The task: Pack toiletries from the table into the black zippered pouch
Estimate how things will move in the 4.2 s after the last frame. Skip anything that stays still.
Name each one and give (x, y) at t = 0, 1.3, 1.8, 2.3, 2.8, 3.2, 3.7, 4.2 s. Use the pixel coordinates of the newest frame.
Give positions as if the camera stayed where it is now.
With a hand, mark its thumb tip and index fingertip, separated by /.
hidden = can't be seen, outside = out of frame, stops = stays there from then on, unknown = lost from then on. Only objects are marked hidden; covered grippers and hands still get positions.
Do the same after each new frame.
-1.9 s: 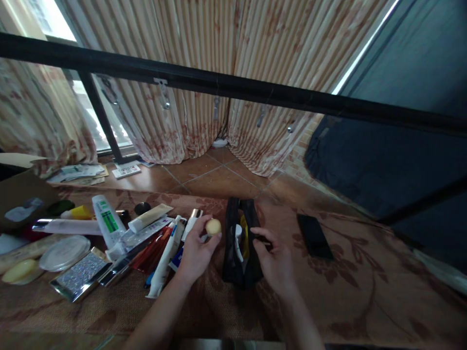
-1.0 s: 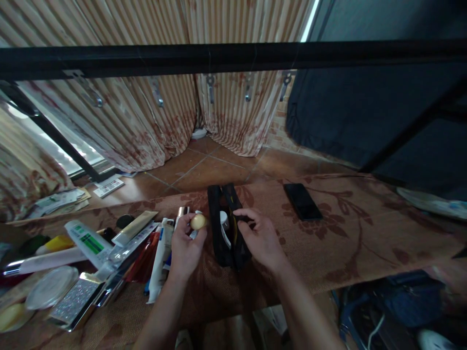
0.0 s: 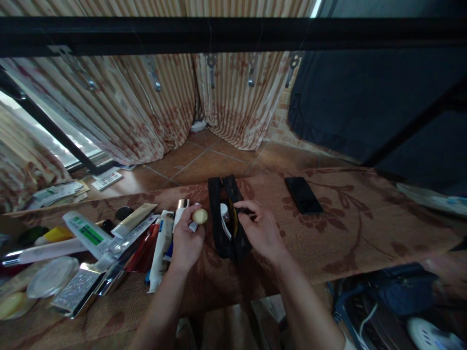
small jar with round pale-gold lid: (199, 217) (198, 217) (191, 220) (186, 221) (190, 219) (189, 216) (193, 215) (194, 217)
left hand: (204, 224)/(202, 207) (201, 224)/(198, 208) (196, 225)/(192, 209) (193, 225)/(188, 210) (196, 221)/(190, 209) (197, 218)/(190, 209) (200, 219)/(190, 204) (202, 220)/(193, 205)
right hand: (243, 216)/(234, 207) (241, 215)/(232, 207) (236, 213)/(232, 206) (238, 212)/(234, 203) (236, 212)/(233, 204) (241, 211)/(234, 202) (239, 211)/(232, 203) (254, 200)/(253, 187)

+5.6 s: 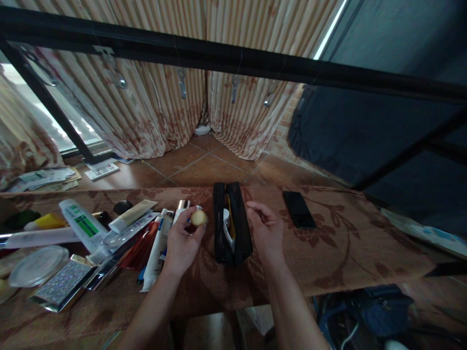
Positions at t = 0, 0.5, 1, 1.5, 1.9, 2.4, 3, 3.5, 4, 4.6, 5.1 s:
small jar with round pale-gold lid: (198, 219) (198, 218) (199, 219) (200, 219) (200, 220) (200, 219) (201, 220) (203, 224) (204, 236) (201, 228) (201, 225)
left hand: (206, 223)/(200, 209) (207, 223)/(200, 210) (207, 222)/(200, 210) (207, 223)/(202, 211) (208, 225)/(202, 212) (208, 225)/(203, 211) (208, 225)/(202, 212) (206, 231)/(204, 216) (201, 247)/(207, 229) (204, 236)/(202, 221) (206, 230)/(202, 216)

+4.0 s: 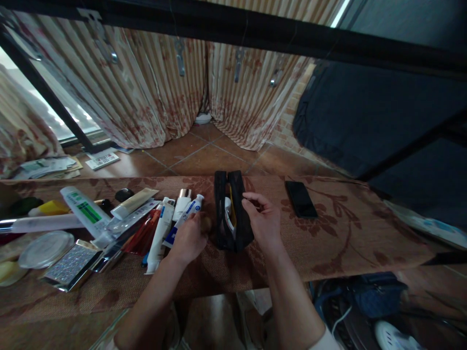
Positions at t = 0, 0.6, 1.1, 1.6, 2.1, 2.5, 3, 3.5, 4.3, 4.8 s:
small jar with round pale-gold lid: (205, 224) (202, 216) stops
left hand: (202, 234)/(208, 217) (205, 224)/(203, 209) (207, 218)/(203, 204) stops

